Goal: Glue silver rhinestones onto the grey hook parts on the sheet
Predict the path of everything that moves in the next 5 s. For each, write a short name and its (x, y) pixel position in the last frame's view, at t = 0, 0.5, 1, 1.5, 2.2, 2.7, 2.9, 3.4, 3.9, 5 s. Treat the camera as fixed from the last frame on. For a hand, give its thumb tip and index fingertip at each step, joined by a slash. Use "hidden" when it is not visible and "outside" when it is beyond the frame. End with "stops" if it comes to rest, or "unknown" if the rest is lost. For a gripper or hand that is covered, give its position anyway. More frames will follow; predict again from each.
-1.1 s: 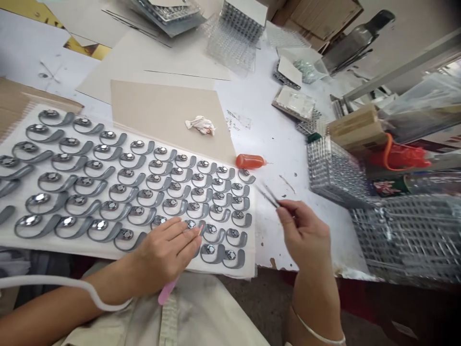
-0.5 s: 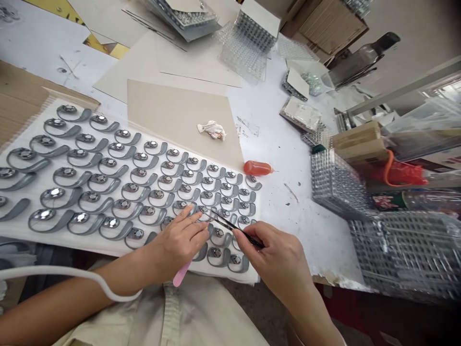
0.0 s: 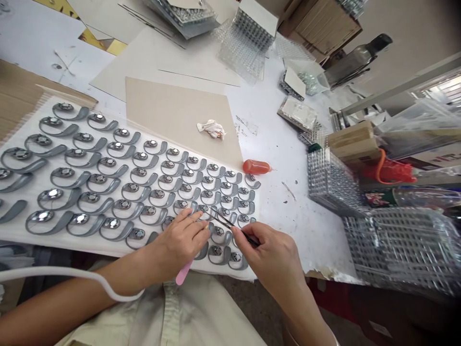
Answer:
black tweezers: (230, 226) (228, 228) (224, 227) (251, 178) (281, 132) (281, 148) (281, 154) (281, 171) stops
red glue squeeze bottle: (256, 167) (256, 167) (256, 167) (256, 167) (256, 167) (256, 167) (255, 167) (257, 172) (242, 192) (233, 195)
left hand: (203, 245)/(209, 232) (203, 248)/(211, 231) (201, 257)/(209, 233) (200, 248)/(211, 233) (194, 230)/(208, 225) (208, 243)/(213, 227) (202, 238)/(211, 226) (203, 233)/(212, 222) (201, 224)/(208, 223) (202, 225)/(207, 227)
right hand: (236, 226)/(243, 239) (231, 224)/(239, 245) (232, 229)/(237, 250) (257, 185)/(258, 193) (282, 137)/(283, 138) (270, 176)/(268, 156) (259, 172)/(257, 162) (255, 176)/(244, 170) (228, 188)/(229, 187) (218, 191)/(222, 200)

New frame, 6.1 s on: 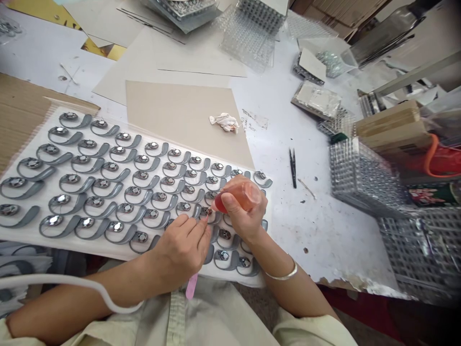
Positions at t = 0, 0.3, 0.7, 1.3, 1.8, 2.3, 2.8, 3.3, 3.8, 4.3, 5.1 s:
red glue squeeze bottle: (238, 197) (237, 198) (240, 195) (244, 196) (241, 197) (243, 200) (245, 207) (245, 214) stops
pink rhinestone picker tool: (194, 276) (194, 275) (194, 275) (194, 275) (194, 276) (194, 276) (195, 278) (194, 276) (190, 270) (186, 250) (181, 242)
right hand: (222, 193)/(226, 200) (221, 194)/(225, 203) (227, 191)/(227, 196) (231, 191)/(230, 195) (226, 194)/(227, 197) (227, 196)/(230, 199) (226, 202)/(231, 205) (221, 211)/(229, 211) stops

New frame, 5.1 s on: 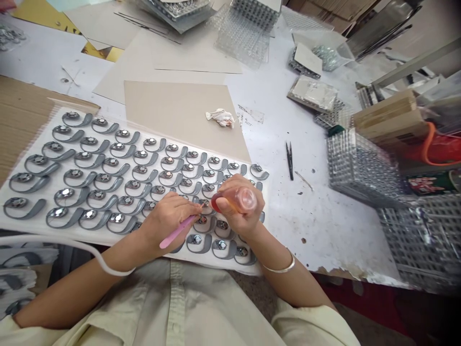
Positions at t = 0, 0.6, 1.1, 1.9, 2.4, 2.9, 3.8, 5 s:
red glue squeeze bottle: (236, 200) (277, 203) (323, 207) (231, 216) (229, 216) (230, 215) stops
pink rhinestone picker tool: (179, 230) (166, 229) (169, 274) (179, 291) stops
left hand: (196, 213)/(205, 214) (192, 214)/(197, 211) (187, 247)/(197, 245) (197, 244)/(200, 241) stops

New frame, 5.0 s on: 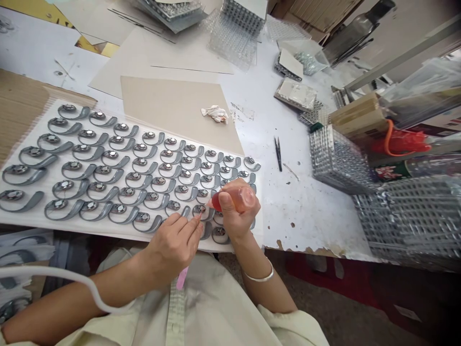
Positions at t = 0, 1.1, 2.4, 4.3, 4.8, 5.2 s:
red glue squeeze bottle: (233, 199) (236, 210) (232, 215) (280, 190) (309, 169) (250, 206)
pink rhinestone picker tool: (184, 270) (179, 257) (171, 221) (149, 263) (162, 239) (175, 268)
left hand: (199, 229)/(203, 226) (194, 226)/(203, 225) (194, 216)/(197, 218) (171, 232)/(175, 236) (182, 216)/(187, 215) (192, 239)/(201, 236)
right hand: (221, 191)/(222, 199) (218, 204)/(223, 208) (218, 209)/(220, 209) (308, 177)/(275, 183) (319, 157)/(298, 163) (254, 201)/(246, 197)

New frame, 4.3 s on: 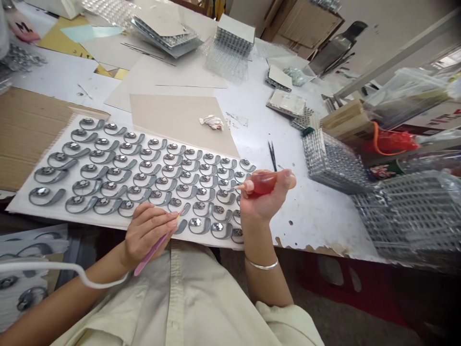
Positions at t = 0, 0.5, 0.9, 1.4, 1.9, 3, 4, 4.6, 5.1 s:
red glue squeeze bottle: (268, 183) (290, 163) (242, 197) (230, 200) (223, 200) (224, 200) (224, 201) (227, 203) (228, 207)
pink rhinestone picker tool: (154, 249) (166, 228) (177, 255) (178, 258) (177, 270) (177, 270) (177, 269) (177, 266) (177, 265)
left hand: (173, 224)/(176, 225) (183, 209)/(187, 206) (192, 230)/(200, 227) stops
right hand: (289, 170)/(264, 178) (296, 152)/(282, 159) (244, 191)/(239, 191) (224, 195)/(223, 192) (210, 197)/(212, 200) (214, 195)/(215, 199) (213, 195)/(214, 203) (215, 198)/(216, 205) (215, 201)/(219, 206)

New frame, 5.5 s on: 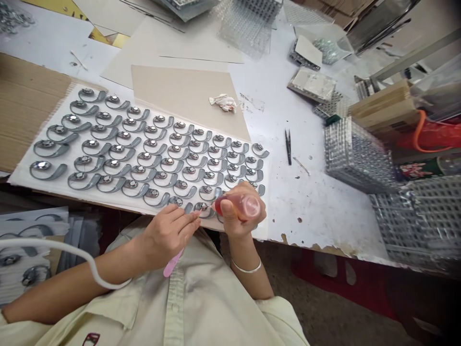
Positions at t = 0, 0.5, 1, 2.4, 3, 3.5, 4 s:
red glue squeeze bottle: (238, 206) (237, 208) (254, 225) (243, 219) (241, 219) (238, 219) (237, 219)
pink rhinestone picker tool: (176, 257) (174, 256) (172, 250) (171, 231) (169, 225) stops
left hand: (196, 224)/(203, 223) (195, 224)/(202, 223) (190, 223)/(200, 222) (192, 218)/(199, 216) stops
right hand: (222, 198)/(226, 203) (220, 202)/(223, 204) (257, 225)/(256, 208) (235, 214)/(236, 208) (232, 217)/(234, 208) (229, 218)/(231, 208) (225, 218)/(229, 208)

